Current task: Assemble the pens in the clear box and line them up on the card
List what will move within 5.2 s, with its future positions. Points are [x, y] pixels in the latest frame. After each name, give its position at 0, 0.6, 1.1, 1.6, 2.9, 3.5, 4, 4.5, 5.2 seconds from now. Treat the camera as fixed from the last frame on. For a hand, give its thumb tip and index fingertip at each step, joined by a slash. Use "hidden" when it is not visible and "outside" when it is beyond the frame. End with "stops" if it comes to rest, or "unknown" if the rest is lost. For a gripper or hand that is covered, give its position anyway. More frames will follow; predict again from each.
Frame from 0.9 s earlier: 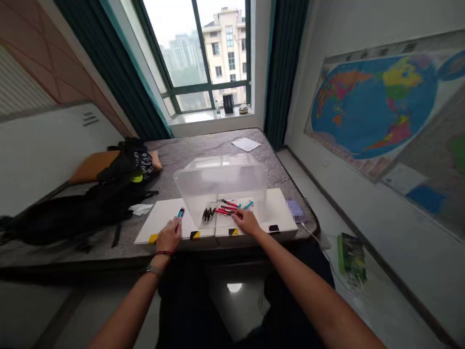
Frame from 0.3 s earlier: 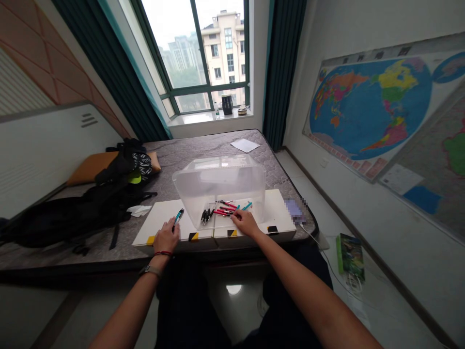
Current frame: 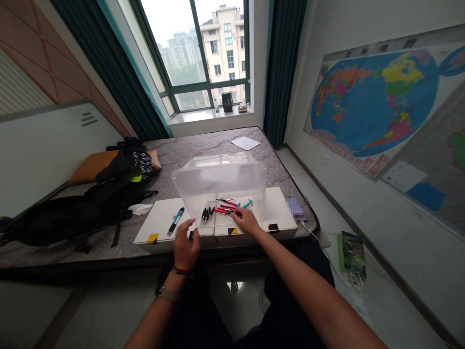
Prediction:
left hand: [196, 231]/[194, 220] [225, 213]/[230, 212] [219, 211]/[223, 207] [224, 213]/[224, 210] [222, 215]/[225, 213] [222, 215]/[225, 213] [225, 214]/[226, 209] [221, 213]/[222, 208] [220, 213]/[221, 208]
right hand: [233, 215]/[234, 218] [236, 215]/[240, 221] [235, 215]/[241, 221] [234, 215]/[239, 221] [231, 210]/[234, 209] [233, 206]/[234, 206] [234, 213]/[234, 211] [234, 202]/[233, 196] [233, 200]/[231, 200]

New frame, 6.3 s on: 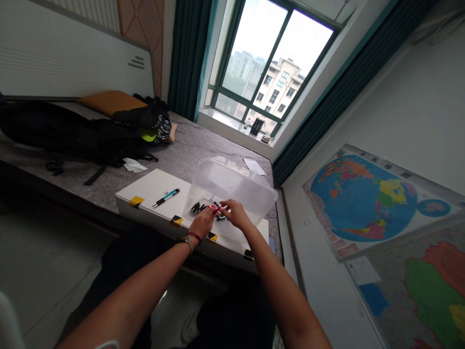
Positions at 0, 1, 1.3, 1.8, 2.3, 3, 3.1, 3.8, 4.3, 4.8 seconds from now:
left hand: [215, 215]/[218, 211] [214, 215]/[217, 211] [215, 215]/[217, 211] [215, 215]/[217, 211] [214, 215]/[216, 211] [215, 214]/[217, 211] [215, 215]/[217, 211] [218, 220]/[219, 216] [220, 220]/[219, 220] [210, 209]/[205, 206]
right hand: [222, 209]/[219, 203] [223, 216]/[223, 213] [229, 209]/[228, 210] [229, 216]/[227, 215] [229, 206]/[227, 206] [220, 208]/[217, 206] [220, 209]/[219, 203] [223, 216]/[223, 215] [232, 213]/[233, 215] [233, 215]/[235, 215]

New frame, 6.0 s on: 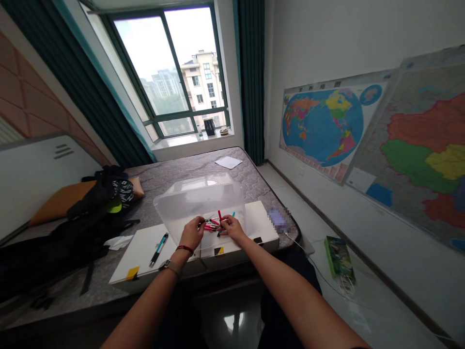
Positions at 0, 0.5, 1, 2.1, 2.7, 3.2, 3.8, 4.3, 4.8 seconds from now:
left hand: [205, 223]/[206, 222] [203, 222]/[204, 221] [198, 220]/[202, 220] [208, 223]/[211, 222] [206, 225]/[212, 214] [207, 226]/[213, 220] [207, 232]/[211, 230] [204, 231]/[207, 230] [202, 230]/[204, 230]
right hand: [221, 221]/[222, 220] [221, 221]/[221, 220] [221, 221]/[221, 220] [219, 227]/[219, 224] [219, 227]/[219, 224] [219, 225]/[219, 225] [217, 222]/[217, 227] [216, 225]/[219, 225] [216, 220]/[219, 231]

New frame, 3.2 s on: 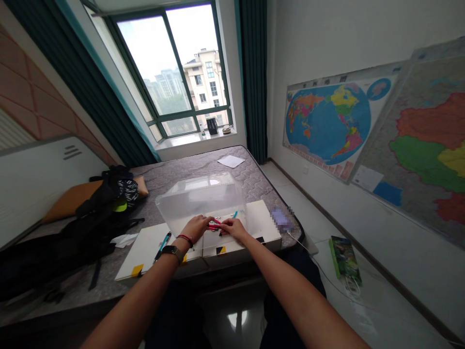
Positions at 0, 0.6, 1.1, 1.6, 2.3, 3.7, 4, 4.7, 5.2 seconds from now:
left hand: [209, 226]/[214, 220] [208, 232]/[212, 230] [205, 231]/[208, 230] [203, 229]/[205, 230] stops

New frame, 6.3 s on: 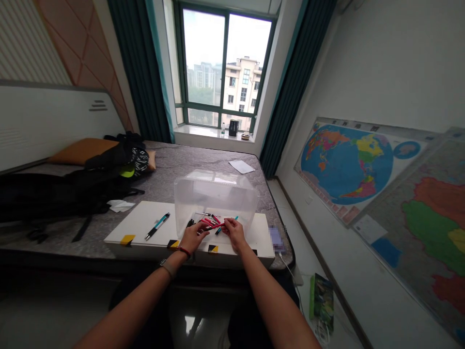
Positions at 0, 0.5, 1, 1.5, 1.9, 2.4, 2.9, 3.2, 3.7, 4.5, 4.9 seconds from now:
right hand: [226, 221]/[225, 221] [224, 215]/[223, 214] [220, 216]/[218, 217] [219, 219]/[220, 218] [219, 214]/[218, 214] [220, 215]/[217, 215] [218, 215]/[215, 214] [217, 215]/[217, 216] [220, 214]/[224, 228] [221, 220]/[225, 231] [222, 219]/[222, 226]

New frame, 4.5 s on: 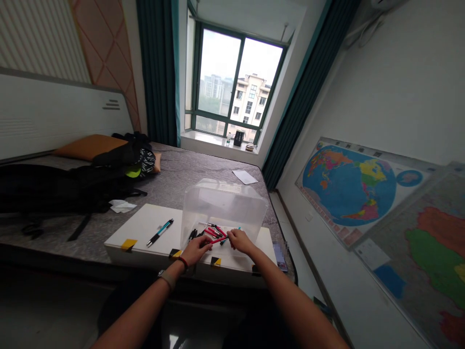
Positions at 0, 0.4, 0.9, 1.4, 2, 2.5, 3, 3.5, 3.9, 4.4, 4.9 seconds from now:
red pen with black grip: [219, 239] [219, 238] [219, 240] [220, 241] [211, 249] [211, 256] [189, 248] [151, 223] [153, 223] [159, 229] [163, 230]
left hand: [213, 245]/[213, 245] [213, 243]/[213, 244] [213, 244]/[212, 245] [214, 244]/[214, 246] [211, 263]/[209, 265] [215, 270]/[213, 272] [191, 264]/[191, 261] [154, 229]/[149, 227] [150, 230]/[148, 229] [156, 225]/[154, 225] [207, 264]/[213, 257]
right hand: [228, 232]/[230, 244] [229, 231]/[228, 239] [229, 233]/[229, 240] [229, 232]/[231, 241] [220, 243]/[219, 232] [214, 245]/[210, 242] [232, 236]/[227, 238] [232, 242]/[229, 245] [232, 243]/[229, 245] [232, 243]/[229, 246] [230, 247]/[228, 244]

